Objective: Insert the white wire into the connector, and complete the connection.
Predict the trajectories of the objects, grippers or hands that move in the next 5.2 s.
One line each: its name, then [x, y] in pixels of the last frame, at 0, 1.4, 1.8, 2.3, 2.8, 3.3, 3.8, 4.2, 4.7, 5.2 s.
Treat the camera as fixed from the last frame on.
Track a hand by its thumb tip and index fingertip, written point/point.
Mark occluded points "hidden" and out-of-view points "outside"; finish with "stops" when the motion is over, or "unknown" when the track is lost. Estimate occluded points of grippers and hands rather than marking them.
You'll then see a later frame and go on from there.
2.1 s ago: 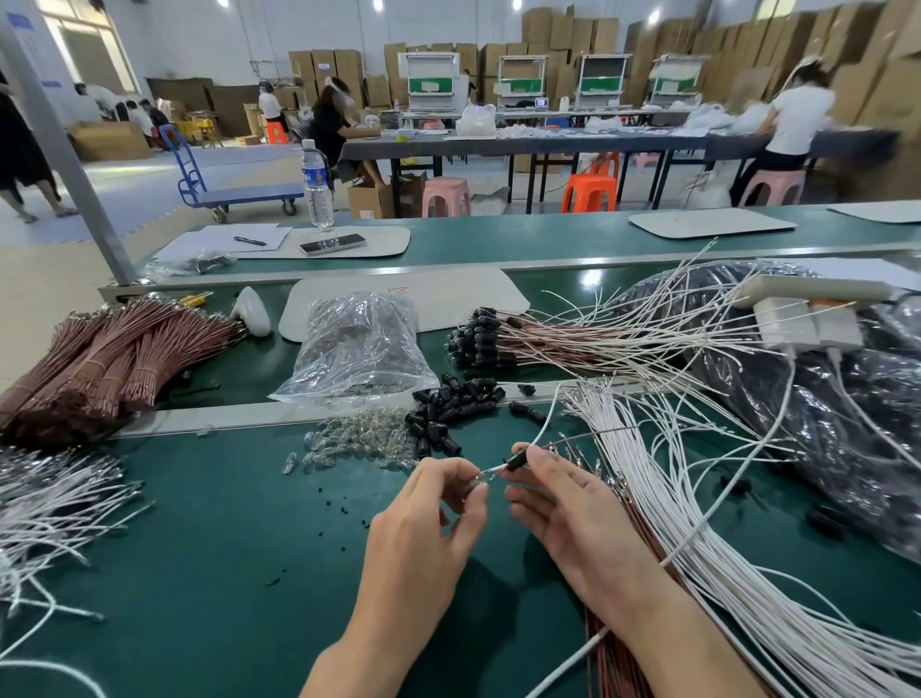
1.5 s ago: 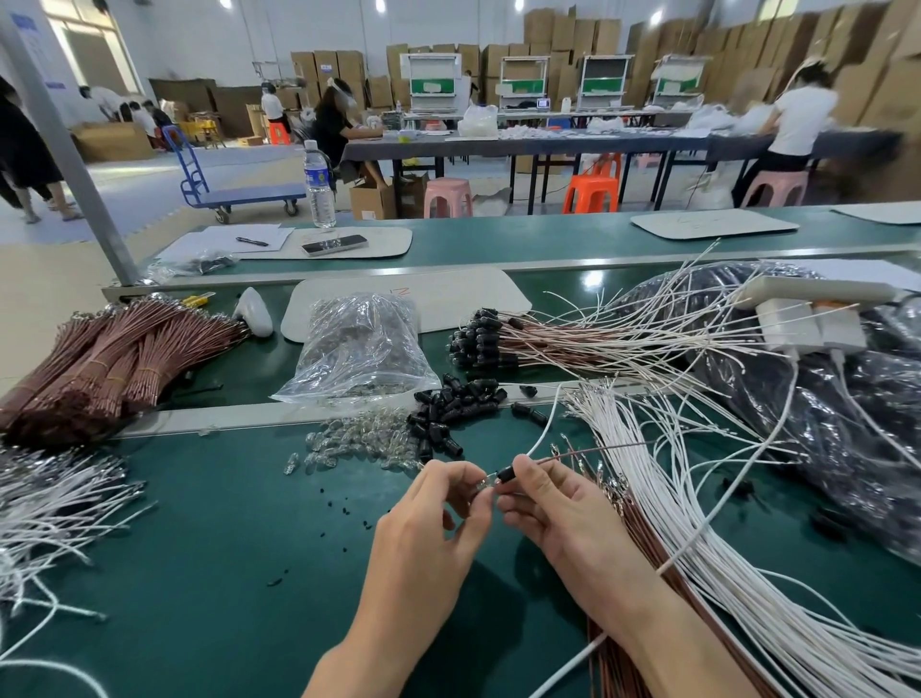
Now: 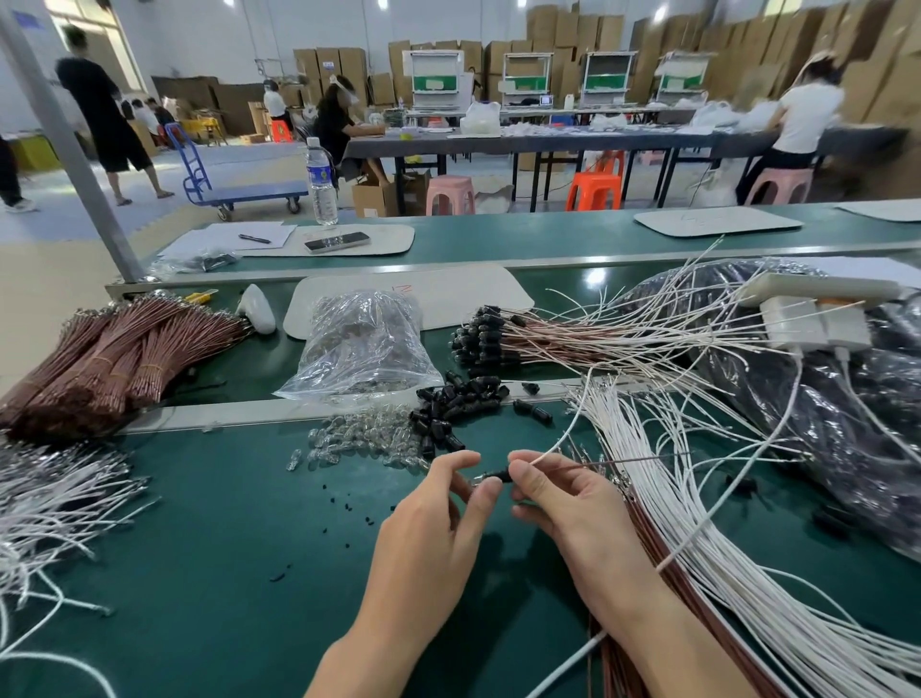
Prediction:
black plastic connector: [499, 476] [453, 480] [458, 482] [455, 482] [452, 487] [463, 471] [465, 472] [465, 474] [462, 479] [393, 451]
white wire: [576, 417] [581, 442] [583, 444] [585, 441] [580, 443] [593, 459] [644, 505] [651, 523] [649, 529] [606, 470]
brown wire with metal terminal: [587, 465] [564, 469] [574, 478] [584, 478] [583, 476] [564, 472] [583, 471] [595, 474] [589, 476] [526, 453]
left hand: [497, 485]/[488, 459] [465, 481]/[454, 505] [478, 478]/[459, 502] [475, 480]/[448, 510] [469, 490]/[448, 510] [486, 476]/[481, 481] [487, 476]/[484, 478] [483, 475]/[467, 509] [465, 490]/[473, 482] [408, 442]/[424, 478]
right hand: [513, 470]/[504, 461] [501, 473]/[492, 473] [490, 476]/[467, 479] [487, 480]/[468, 487] [483, 484]/[464, 491] [493, 467]/[475, 462] [496, 463]/[481, 463] [497, 464]/[480, 460] [490, 470]/[471, 478] [517, 456]/[502, 442]

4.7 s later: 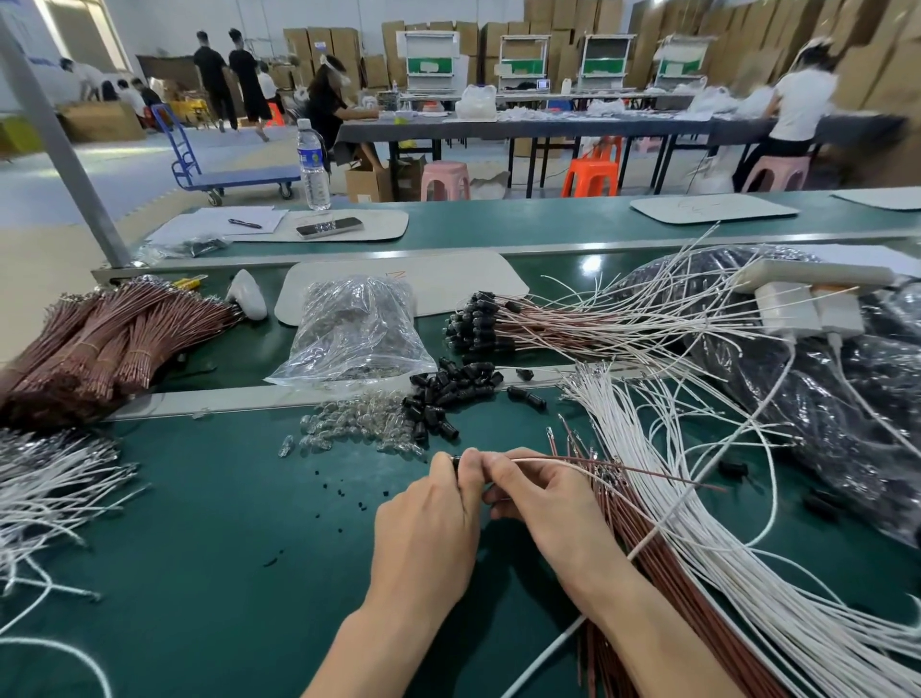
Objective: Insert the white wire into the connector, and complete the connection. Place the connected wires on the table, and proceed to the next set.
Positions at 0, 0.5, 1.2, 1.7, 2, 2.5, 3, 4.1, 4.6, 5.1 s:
black plastic connector: [455, 463] [385, 436] hidden hidden hidden hidden hidden hidden hidden hidden
white wire: [640, 512] [599, 454] [653, 299] hidden hidden hidden hidden hidden hidden hidden
brown wire with metal terminal: [581, 461] [519, 438] [580, 297] hidden hidden hidden hidden hidden hidden hidden
brown wire with metal terminal: hidden hidden hidden hidden hidden [550, 552] [315, 436] [376, 431] [376, 431] [383, 427]
left hand: [457, 474]/[466, 467] [401, 427]/[416, 463] [420, 311]/[436, 326] [498, 360]/[491, 368] [584, 492]/[536, 520] [538, 482]/[537, 509] [316, 428]/[323, 432] [373, 427]/[368, 424] [381, 427]/[374, 424] [373, 424]/[376, 425]
right hand: [483, 455]/[464, 462] [510, 440]/[495, 427] [662, 273]/[630, 281] [622, 349]/[611, 361] [596, 367]/[577, 361] [585, 389]/[569, 370] [494, 410]/[483, 393] [501, 430]/[500, 417] [500, 429]/[496, 414] [487, 436]/[485, 412]

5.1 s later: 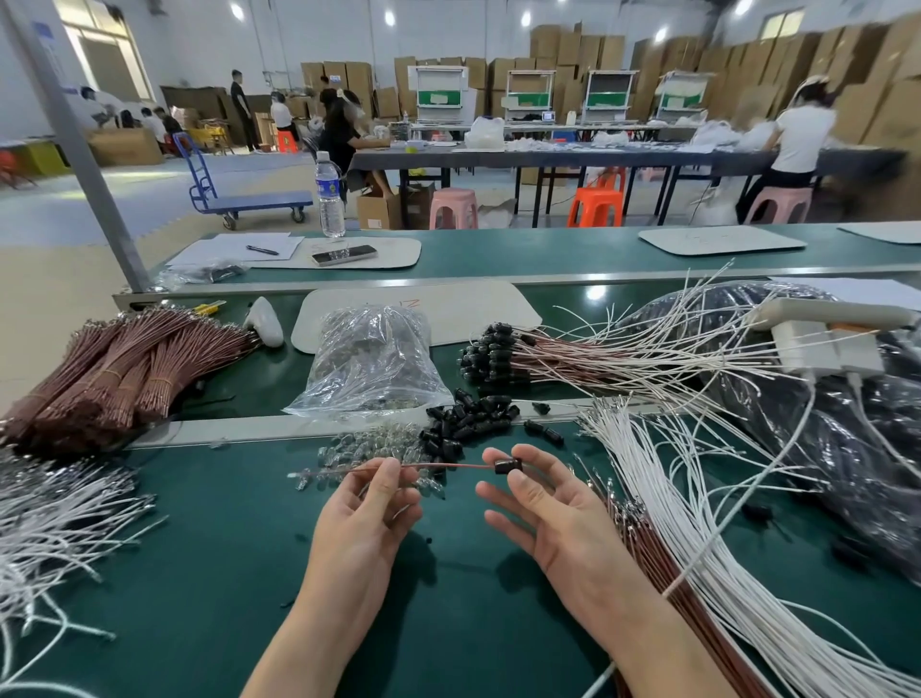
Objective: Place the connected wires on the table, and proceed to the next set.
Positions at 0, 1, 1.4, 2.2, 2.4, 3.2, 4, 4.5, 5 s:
brown wire with metal terminal: [403, 465] [401, 467] [375, 476] [364, 477] [363, 480] [353, 480] [365, 484] [360, 481] [372, 491]
black plastic connector: [507, 466] [504, 467] [491, 471] [480, 480] [480, 481] [469, 489] [470, 486] [495, 489] [507, 490]
left hand: [394, 462]/[396, 462] [391, 466]/[400, 466] [413, 468]/[420, 468] [412, 470]/[420, 467] [413, 467]/[428, 477] [427, 475]/[440, 470] [427, 470]/[447, 480] [429, 473]/[440, 478] [457, 485]/[464, 491]
right hand: [508, 477]/[506, 452] [507, 480]/[503, 454] [495, 488]/[490, 458] [486, 498]/[481, 465] [485, 500]/[480, 468] [474, 504]/[469, 473] [476, 497]/[471, 470] [471, 494]/[466, 476] [476, 488]/[477, 481]

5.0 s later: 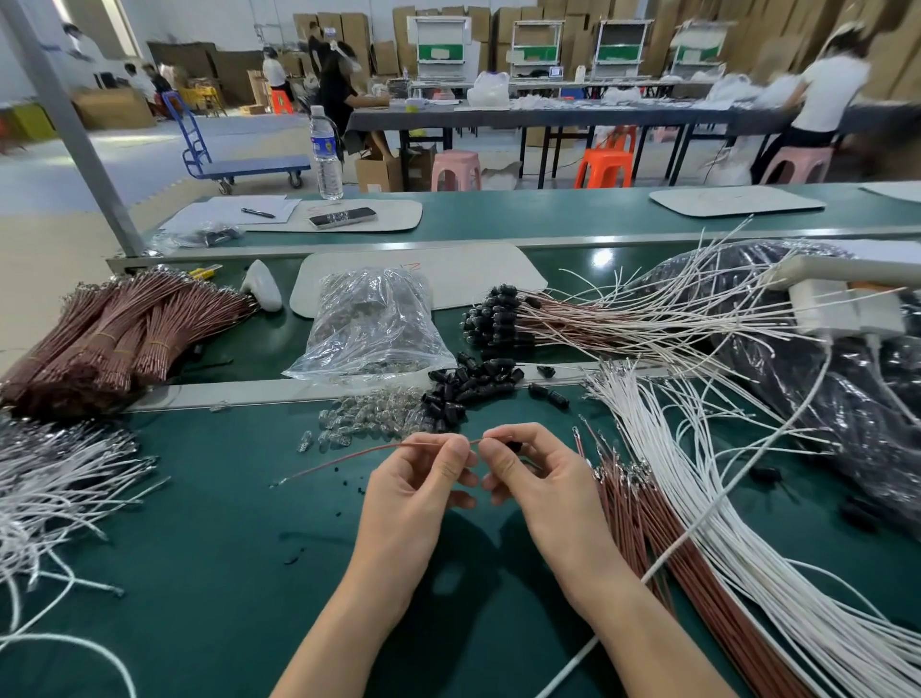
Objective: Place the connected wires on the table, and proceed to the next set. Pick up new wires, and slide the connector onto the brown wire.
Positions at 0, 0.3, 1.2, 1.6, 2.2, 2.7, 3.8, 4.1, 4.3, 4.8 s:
brown wire with metal terminal: [374, 449] [357, 467] [350, 460] [354, 461] [352, 459] [360, 461] [313, 504] stops
black plastic connector: [512, 448] [515, 445] [491, 433] [488, 436] [485, 441] [511, 436] [492, 450] [490, 455] stops
left hand: [461, 443]/[468, 450] [467, 443]/[475, 454] [445, 429]/[457, 448] [445, 432]/[457, 447] [456, 439]/[465, 443] [455, 440]/[456, 446] [463, 446]/[460, 447] stops
right hand: [481, 445]/[482, 439] [485, 440]/[482, 435] [492, 448]/[492, 421] [488, 446]/[486, 419] [483, 450]/[475, 432] [487, 447]/[496, 419] [477, 463]/[472, 423] [482, 470]/[469, 432] [477, 470]/[467, 431] [471, 469]/[466, 430]

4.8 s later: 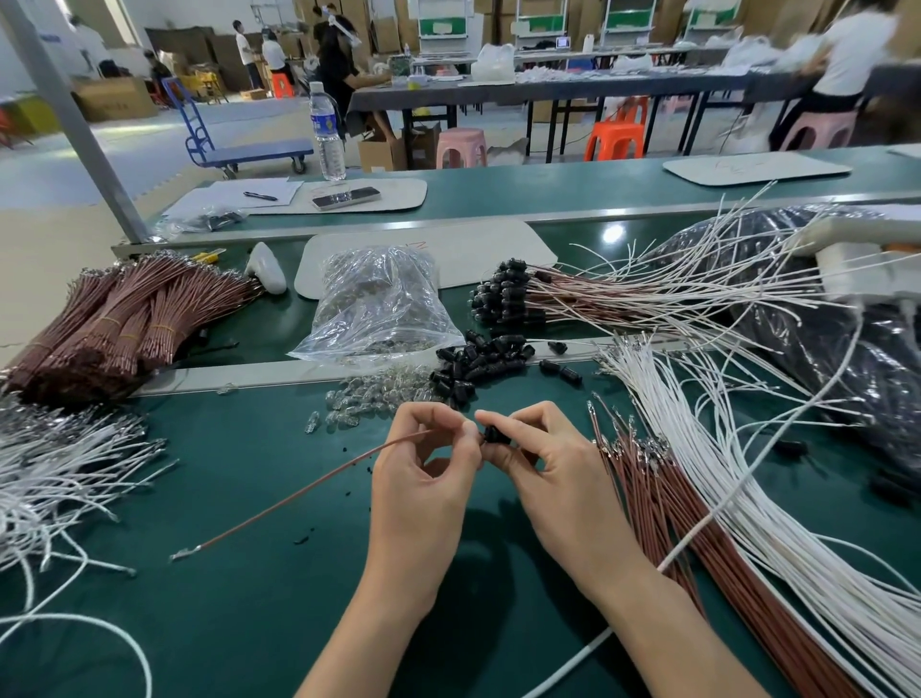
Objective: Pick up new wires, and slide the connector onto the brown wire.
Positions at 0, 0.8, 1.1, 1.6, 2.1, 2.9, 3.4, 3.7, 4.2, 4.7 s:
brown wire with metal terminal: [317, 482] [326, 489] [317, 510] [316, 508] [316, 511] [319, 529] [380, 567] [425, 565] [388, 561] [392, 560]
left hand: [471, 423]/[465, 429] [481, 436]/[477, 441] [470, 424]/[462, 434] [469, 426]/[460, 437] [467, 426]/[462, 436] [472, 429]/[469, 448] [472, 446]/[470, 455] [477, 445]/[468, 458] [474, 428]/[467, 449] [473, 431]/[467, 453]
right hand: [482, 447]/[475, 407] [489, 447]/[478, 410] [487, 444]/[478, 409] [482, 447]/[473, 414] [479, 448]/[468, 414] [483, 450]/[474, 417] [486, 456]/[464, 428] [481, 452]/[468, 417] stops

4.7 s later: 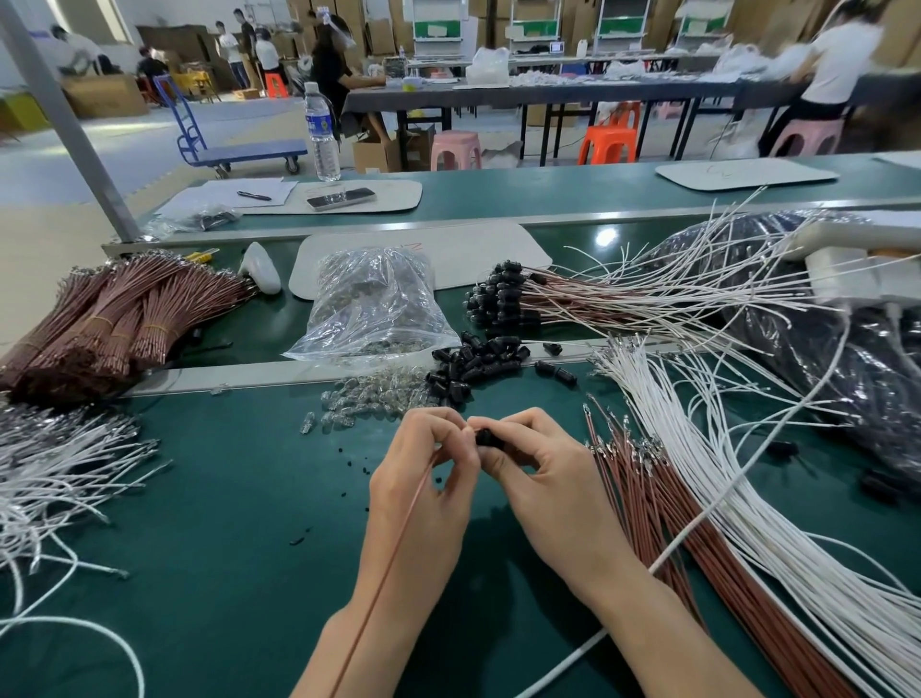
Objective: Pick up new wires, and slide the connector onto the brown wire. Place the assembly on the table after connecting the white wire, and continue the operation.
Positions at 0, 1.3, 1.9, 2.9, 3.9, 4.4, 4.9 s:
brown wire with metal terminal: [390, 558] [326, 548] [373, 566] [370, 558] [356, 547] [365, 560] [374, 560]
left hand: [470, 430]/[465, 452] [468, 434]/[456, 463] [458, 427]/[448, 449] [473, 435]/[480, 436] [471, 434]/[479, 437] [478, 440]/[488, 444] [483, 445]/[488, 444]
right hand: [473, 449]/[465, 419] [481, 456]/[468, 429] [470, 449]/[466, 420] [481, 450]/[491, 443] [491, 448]/[494, 436] [501, 441]/[490, 431] [510, 421]/[491, 422]

